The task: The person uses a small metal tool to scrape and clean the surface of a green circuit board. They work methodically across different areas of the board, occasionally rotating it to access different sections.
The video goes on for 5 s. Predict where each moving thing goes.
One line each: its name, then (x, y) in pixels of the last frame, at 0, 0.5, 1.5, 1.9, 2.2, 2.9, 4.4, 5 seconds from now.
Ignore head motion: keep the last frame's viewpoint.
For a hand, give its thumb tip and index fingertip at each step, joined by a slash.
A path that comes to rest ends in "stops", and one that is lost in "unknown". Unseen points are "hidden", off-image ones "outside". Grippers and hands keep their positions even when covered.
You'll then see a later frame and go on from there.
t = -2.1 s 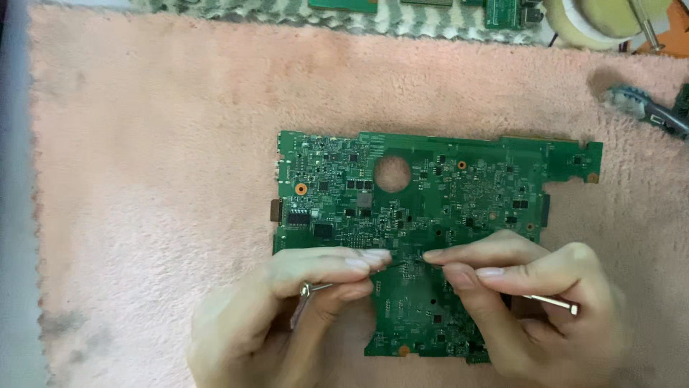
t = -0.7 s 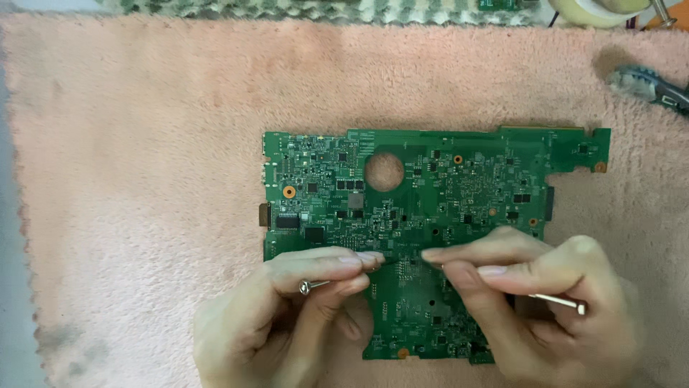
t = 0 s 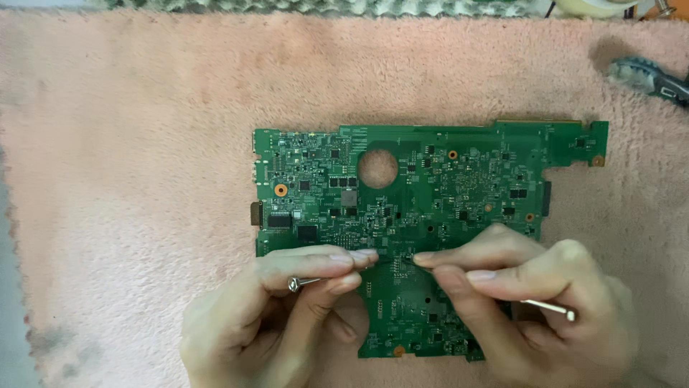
small silver precision screwdriver: (336, 275) (336, 275) (336, 276) (336, 276) (338, 276) (339, 278) (354, 289) (366, 290)
small silver precision screwdriver: (493, 291) (488, 295) (485, 297) (484, 301) (485, 307) (494, 308) (500, 309) (535, 296)
left hand: (348, 259)/(345, 261) (348, 263)/(349, 264) (343, 270)/(353, 270) (345, 270)/(352, 269) (346, 272)/(352, 269) (351, 270)/(354, 271) (363, 284)/(367, 284) (374, 283)/(378, 285)
right hand: (447, 270)/(480, 286) (448, 297)/(461, 277) (444, 292)/(465, 293) (446, 304)/(461, 288) (447, 306)/(462, 295) (449, 303)/(474, 295) (457, 300)/(489, 299) (483, 274)/(527, 287)

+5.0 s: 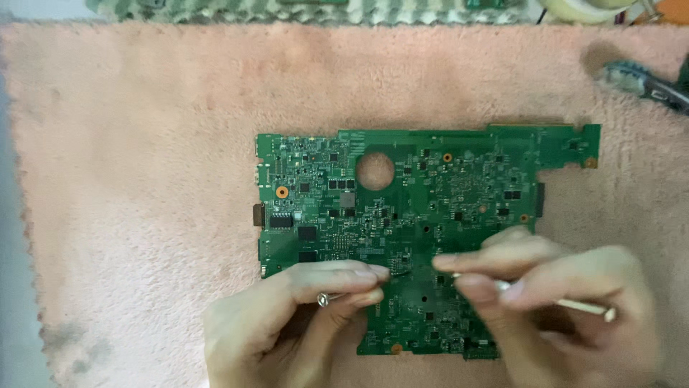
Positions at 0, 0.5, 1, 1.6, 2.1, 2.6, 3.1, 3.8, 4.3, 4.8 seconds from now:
small silver precision screwdriver: (362, 288) (336, 270) (372, 285) (371, 280) (351, 307) (358, 323) (362, 331) (363, 332) (364, 350) (369, 366)
small silver precision screwdriver: (523, 293) (631, 220) (555, 266) (508, 298) (511, 338) (495, 339) (497, 340) (498, 350) (497, 365) (505, 371)
left hand: (368, 281)/(373, 283) (328, 258)/(341, 254) (382, 284)/(388, 272) (377, 281)/(385, 268) (365, 307)/(364, 299) (370, 323)/(369, 315) (372, 331)/(373, 324) (369, 332)/(372, 328) (374, 351)/(376, 341) (379, 370)/(382, 360)
right hand: (474, 273)/(516, 285) (613, 218)/(609, 219) (512, 273)/(532, 265) (470, 295)/(503, 300) (472, 329)/(503, 343) (457, 339)/(489, 343) (464, 341)/(492, 346) (459, 346)/(484, 353) (455, 362)/(491, 373) (464, 368)/(499, 382)

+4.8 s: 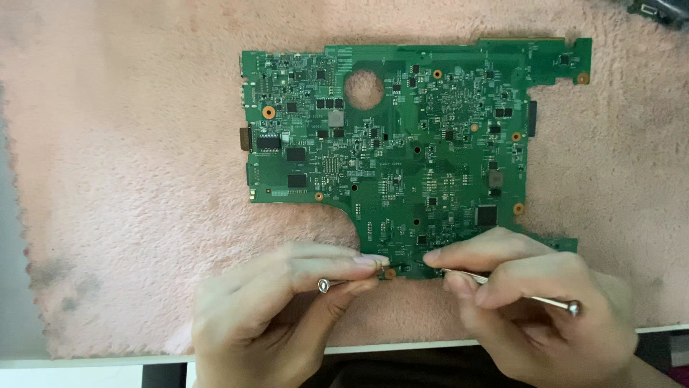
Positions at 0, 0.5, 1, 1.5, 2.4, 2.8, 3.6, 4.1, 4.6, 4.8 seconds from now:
small silver precision screwdriver: (358, 277) (361, 276) (361, 275) (359, 257) (358, 253) (360, 251) (372, 275) (365, 268) stops
small silver precision screwdriver: (495, 283) (497, 284) (506, 280) (497, 261) (497, 261) (496, 258) (502, 290) (503, 286) stops
left hand: (369, 281)/(370, 270) (371, 276)/(373, 266) (374, 274)/(376, 264) (372, 257)/(367, 245) (372, 253)/(368, 242) (372, 253)/(370, 240) (381, 280)/(383, 270) (377, 271)/(380, 263) stops
right hand: (455, 287)/(489, 292) (458, 286)/(489, 291) (464, 275)/(495, 287) (456, 261)/(487, 267) (458, 267)/(486, 253) (458, 260)/(494, 257) (467, 289)/(499, 296) (468, 285)/(499, 293) (474, 282)/(510, 294) (470, 287)/(504, 292)

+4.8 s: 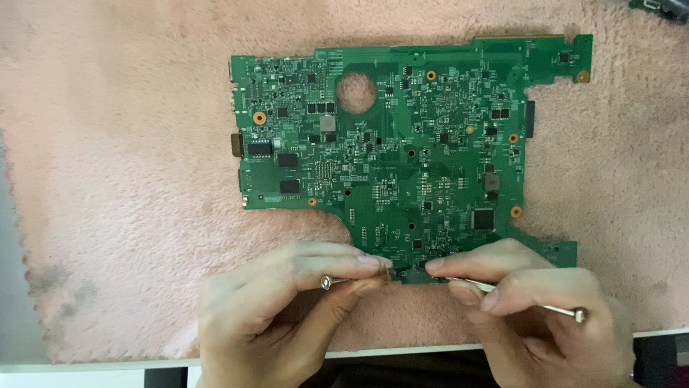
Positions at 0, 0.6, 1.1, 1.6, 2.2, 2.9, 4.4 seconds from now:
small silver precision screwdriver: (361, 276) (361, 277) (373, 282) (373, 279) (375, 280) (373, 279) (369, 278)
small silver precision screwdriver: (501, 292) (552, 283) (517, 282) (511, 283) (513, 284) (511, 284) (560, 270)
left hand: (373, 281)/(374, 270) (377, 280)/(378, 267) (385, 281)/(385, 273) stops
right hand: (468, 294)/(502, 301) (507, 282)/(548, 289) (479, 286)/(521, 290) (474, 289)/(514, 293) (472, 289)/(516, 291) (473, 289)/(515, 294) (515, 265)/(565, 280)

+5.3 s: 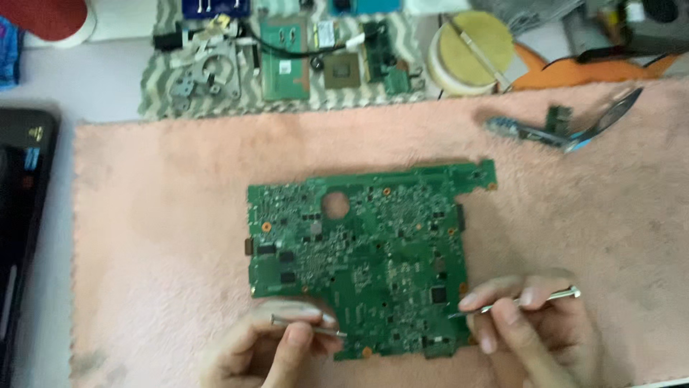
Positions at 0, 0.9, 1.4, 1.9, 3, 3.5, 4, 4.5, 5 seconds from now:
green circuit board: (368, 260) (368, 260) (368, 260) (371, 257) (343, 264) (347, 240) stops
small silver precision screwdriver: (309, 327) (320, 327) (330, 345) (338, 359) (262, 323) (329, 268) (344, 264) (321, 256) (341, 265)
small silver precision screwdriver: (515, 303) (506, 308) (567, 163) (418, 135) (493, 296) (519, 225) (481, 226) (515, 209) (503, 221)
right hand: (503, 314)/(524, 309) (486, 315)/(505, 310) (563, 177)/(545, 225) (415, 135)/(441, 167) (492, 303)/(485, 346) (499, 234)/(476, 231) (456, 234)/(444, 229) (490, 219)/(508, 210) (473, 234)/(495, 222)

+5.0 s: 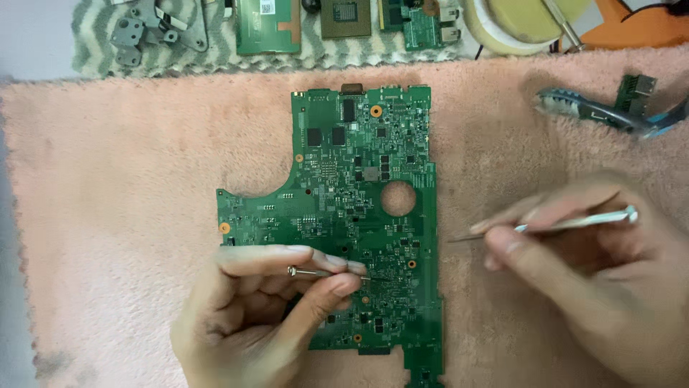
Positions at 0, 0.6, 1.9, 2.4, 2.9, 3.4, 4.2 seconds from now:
small silver precision screwdriver: (334, 275) (330, 270) (353, 287) (352, 291) (356, 282) (358, 286) (352, 282)
small silver precision screwdriver: (544, 226) (503, 258) (473, 296) (447, 297) (492, 270) (484, 269) (489, 272)
left hand: (346, 282)/(301, 261) (343, 272)/(305, 273) (361, 292)/(356, 281) (362, 295)/(357, 291) (365, 282)/(359, 279) (367, 290)/(362, 280) (362, 284)/(357, 278)
right hand: (500, 236)/(533, 226) (458, 266)/(481, 262) (438, 286)/(445, 276) (438, 298)/(421, 288) (457, 273)/(471, 274) (454, 269)/(466, 271) (460, 275)/(471, 274)

